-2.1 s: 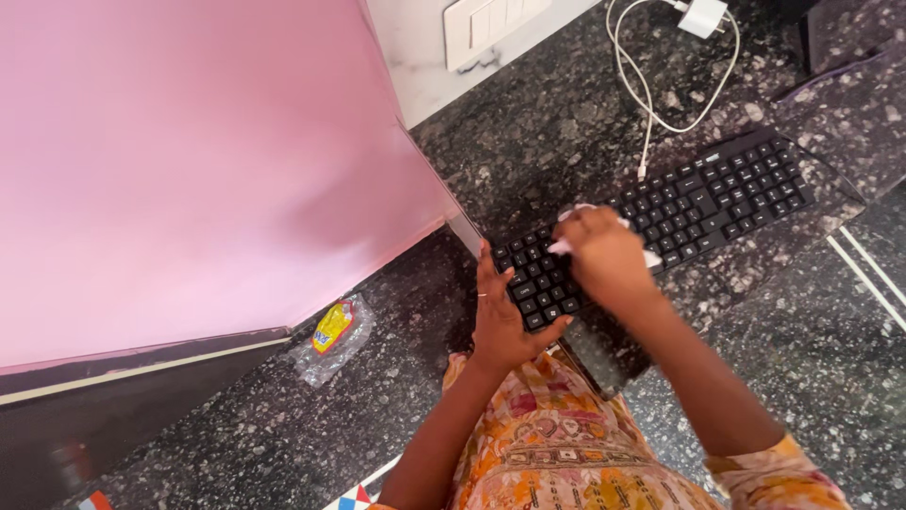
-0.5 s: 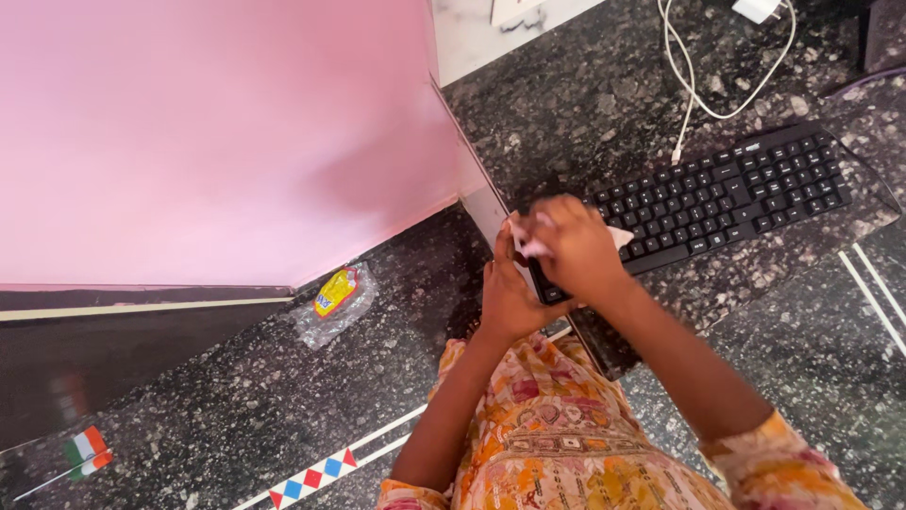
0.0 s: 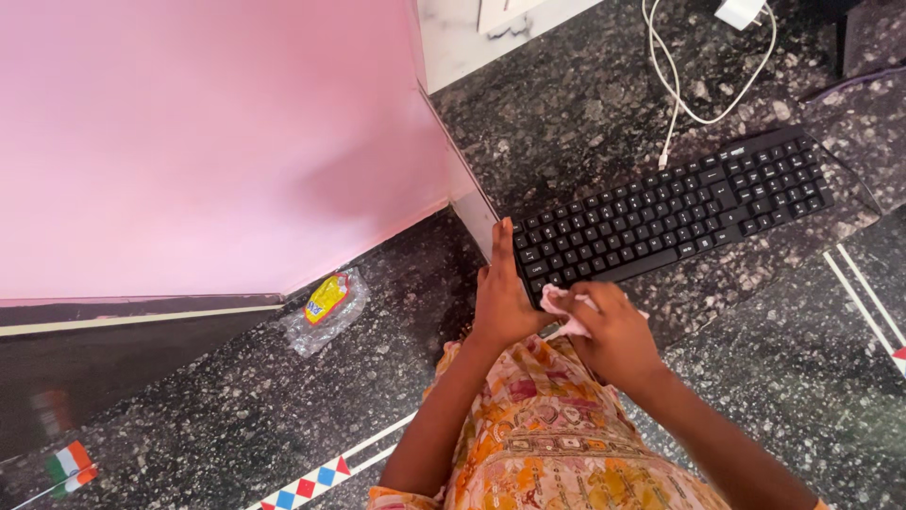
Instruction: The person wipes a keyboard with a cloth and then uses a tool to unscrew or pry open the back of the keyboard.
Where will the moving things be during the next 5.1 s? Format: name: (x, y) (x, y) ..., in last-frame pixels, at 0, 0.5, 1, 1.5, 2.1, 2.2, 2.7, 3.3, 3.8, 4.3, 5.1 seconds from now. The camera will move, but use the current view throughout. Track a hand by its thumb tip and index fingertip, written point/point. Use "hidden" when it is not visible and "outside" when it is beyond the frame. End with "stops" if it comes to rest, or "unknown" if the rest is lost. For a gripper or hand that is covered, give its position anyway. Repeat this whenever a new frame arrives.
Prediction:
black keyboard: (668, 218) (667, 216) (670, 215) (671, 217) (691, 218) (691, 215) (685, 215) (668, 218) (662, 225) (657, 229) (646, 231)
pale pink cloth: (569, 309) (534, 228) (571, 287) (539, 236) (629, 252) (573, 232) (660, 215) (662, 210) (567, 254) (678, 217) (557, 295)
left hand: (565, 310)/(501, 221) (570, 310)/(503, 222) (569, 307)/(503, 217) (563, 308)/(502, 220) (593, 306)/(538, 209) (587, 306)/(536, 209) (588, 308)/(533, 213) (563, 310)/(512, 218) (553, 303)/(508, 219) (544, 319)/(507, 218) (534, 317)/(501, 219)
right hand: (573, 324)/(560, 296) (538, 227)/(524, 207) (581, 308)/(571, 285) (544, 236)/(533, 221) (565, 244)/(564, 212) (571, 245)/(556, 218) (656, 218)/(636, 204) (675, 229)/(650, 214) (545, 296)/(531, 260) (692, 240)/(674, 212) (561, 314)/(548, 289)

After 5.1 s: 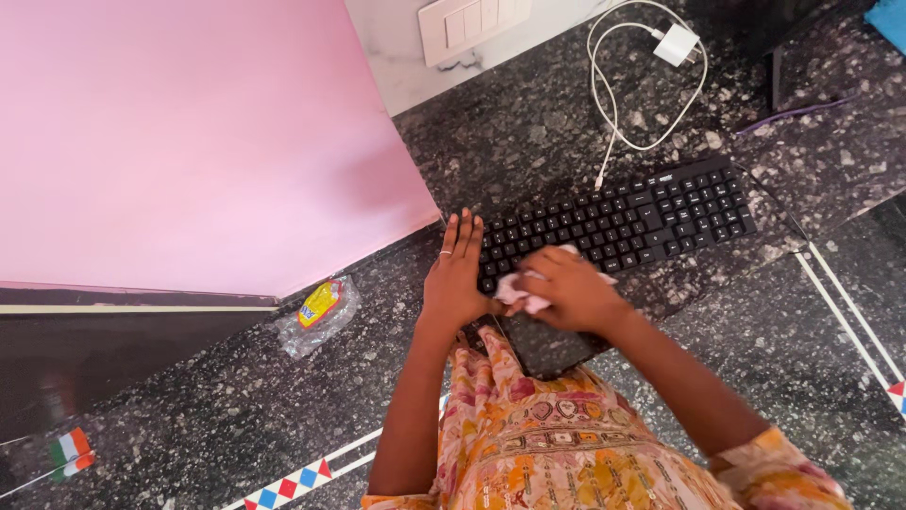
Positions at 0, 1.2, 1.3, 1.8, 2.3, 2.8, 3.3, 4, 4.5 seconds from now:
black keyboard: (609, 229) (602, 221) (593, 219) (571, 212) (564, 220) (569, 219) (566, 225) (552, 219) (582, 208)
pale pink cloth: (527, 290) (661, 213) (612, 215) (604, 168) (620, 217) (632, 210) (638, 171) (648, 216) (662, 155)
left hand: (505, 312)/(474, 217) (504, 305)/(474, 205) (524, 300)/(490, 200) (574, 284)/(550, 188) (612, 251)/(601, 158) (625, 256)/(610, 167) (633, 254)/(611, 168) (632, 250)/(607, 165) (662, 236)/(631, 150)
right hand: (530, 309)/(518, 284) (661, 220)/(659, 204) (616, 228)/(614, 212) (605, 179)/(605, 161) (615, 217)/(619, 198) (628, 211)/(643, 206) (635, 173)/(636, 160) (644, 215)/(657, 213) (661, 159)/(666, 146)

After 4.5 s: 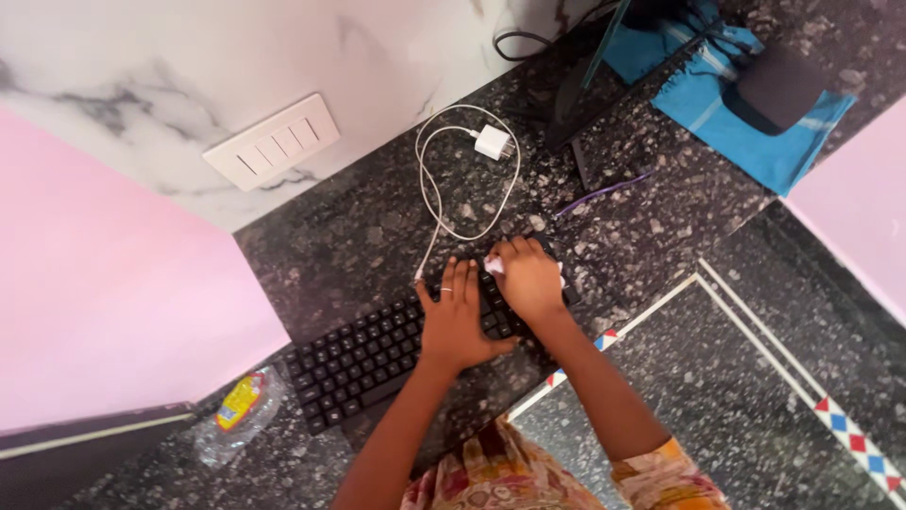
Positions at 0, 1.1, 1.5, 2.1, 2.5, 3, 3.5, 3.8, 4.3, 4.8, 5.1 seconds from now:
black keyboard: (432, 333) (443, 319) (439, 315) (441, 315) (443, 315) (447, 317) (482, 323) (488, 332) (502, 329) (461, 319) (412, 308)
pale pink cloth: (497, 265) (509, 221) (538, 259) (536, 218) (545, 252) (576, 269) (654, 219) (706, 292) (518, 450) (419, 412) (470, 473)
left hand: (516, 345)/(468, 264) (517, 332)/(475, 252) (515, 331)/(475, 251) (518, 327)/(475, 254) (512, 320)/(477, 262) (521, 325)/(483, 265) (550, 348)/(505, 265) (568, 342)/(510, 247) (519, 282)/(528, 262) (418, 262)/(455, 266) (337, 249)/(353, 232)
right hand: (497, 269)/(498, 257) (488, 251)/(506, 233) (532, 283)/(543, 278) (483, 228)/(495, 219) (490, 293)/(498, 279) (533, 304)/(544, 301) (631, 200)/(616, 192) (686, 248)/(683, 232) (490, 372)/(512, 368) (453, 354)/(467, 332) (483, 485)/(483, 467)

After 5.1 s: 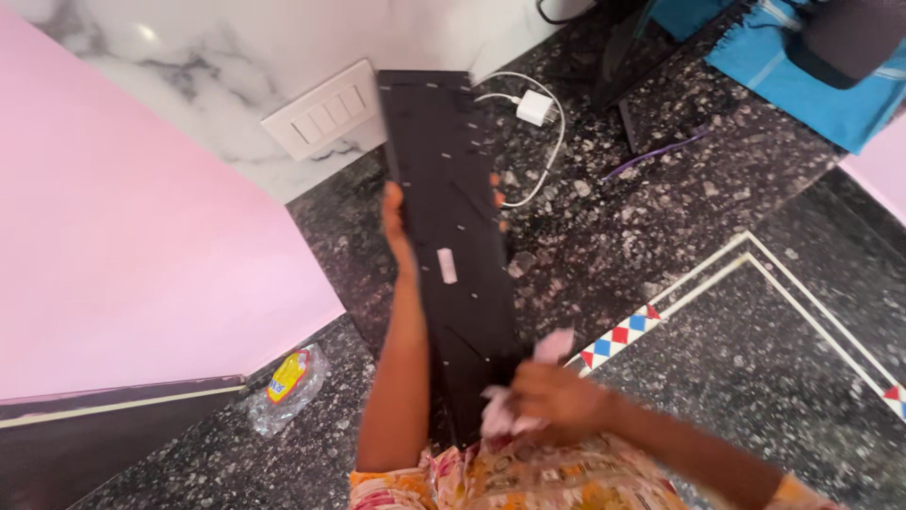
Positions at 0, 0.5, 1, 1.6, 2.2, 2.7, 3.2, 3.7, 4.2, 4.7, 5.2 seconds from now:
black keyboard: (456, 255) (435, 253) (456, 264) (464, 291) (429, 242) (431, 234) (425, 232) stops
pale pink cloth: (521, 394) (679, 148) (686, 175) stops
purple toothbrush: (657, 153) (657, 153) (630, 174) (533, 170) (542, 213) (557, 218) (596, 170) (565, 176) (574, 204) (575, 194) (580, 194)
left hand: (387, 193)/(402, 179) (395, 192)/(424, 191) (412, 196)/(440, 196) (470, 211)/(459, 222) (482, 202)/(450, 181) (529, 235)/(525, 204) (544, 213)/(542, 211) (544, 214)/(542, 211) (540, 211)/(530, 213) (543, 212)/(526, 224) (546, 214)/(527, 228)
right hand: (523, 425)/(523, 407) (641, 157)/(667, 115) (633, 194)/(640, 181) (545, 187)/(538, 161) (563, 217)/(555, 197) (563, 226)/(566, 204) (609, 187)/(605, 181) (595, 188)/(582, 170) (609, 204)/(601, 205) (609, 202)/(600, 202) (610, 206)/(610, 203)

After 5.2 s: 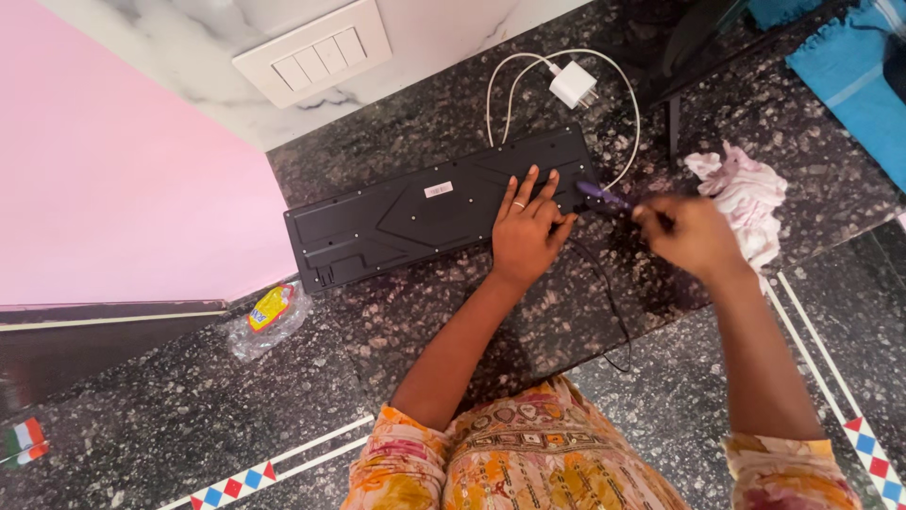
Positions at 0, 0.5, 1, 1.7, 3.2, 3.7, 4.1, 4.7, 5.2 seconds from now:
black keyboard: (444, 208) (446, 209) (443, 209) (444, 207) (465, 202) (467, 202) (480, 203) stops
purple toothbrush: (613, 200) (614, 217) (629, 225) (622, 217) (531, 149) (514, 159) (398, 212) (374, 280) (401, 286)
left hand: (574, 216)/(550, 227) (573, 216)/(550, 227) (572, 215)/(550, 226) (573, 215)/(551, 227) (483, 243)/(462, 205) (398, 281)/(333, 239) (397, 289)/(345, 246) (393, 287)/(337, 235) (397, 285)/(348, 228)
right hand: (643, 220)/(643, 215) (638, 235)/(637, 237) (649, 248)/(647, 249) (640, 241)/(643, 242) (540, 167)/(553, 182) (518, 183)/(532, 194) (407, 230)/(426, 242) (389, 304)/(408, 303) (417, 308)/(431, 298)

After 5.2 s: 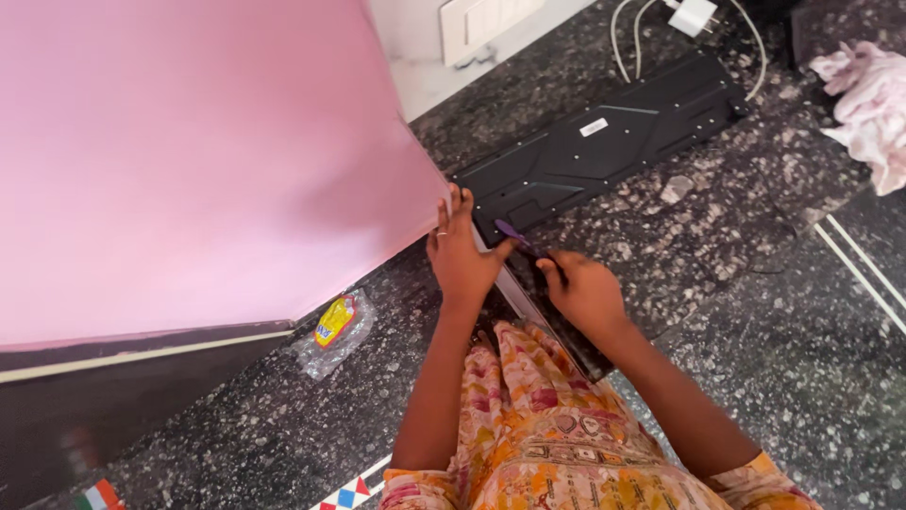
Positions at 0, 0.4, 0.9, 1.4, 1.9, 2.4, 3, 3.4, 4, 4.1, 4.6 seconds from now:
purple toothbrush: (524, 242) (674, 168) (611, 202) (598, 203) (561, 178) (520, 220) (557, 236) (529, 222) (538, 218) (540, 215) (537, 210)
left hand: (517, 244)/(464, 191) (523, 240)/(468, 192) (522, 240)/(469, 191) (518, 237)/(465, 188) (523, 237)/(470, 187) (518, 236)/(470, 185) (517, 232)/(499, 208) (505, 234)/(494, 230) (510, 231)/(461, 207) (510, 230)/(465, 216) (510, 231)/(459, 207)
right hand: (546, 261)/(554, 253) (678, 196)/(676, 195) (625, 229)/(623, 230) (614, 230)/(617, 238) (574, 201)/(587, 211) (539, 244)/(554, 246) (574, 257)/(584, 262) (555, 239)/(561, 241) (567, 221)/(560, 219) (571, 216)/(564, 217) (565, 209)/(568, 205)

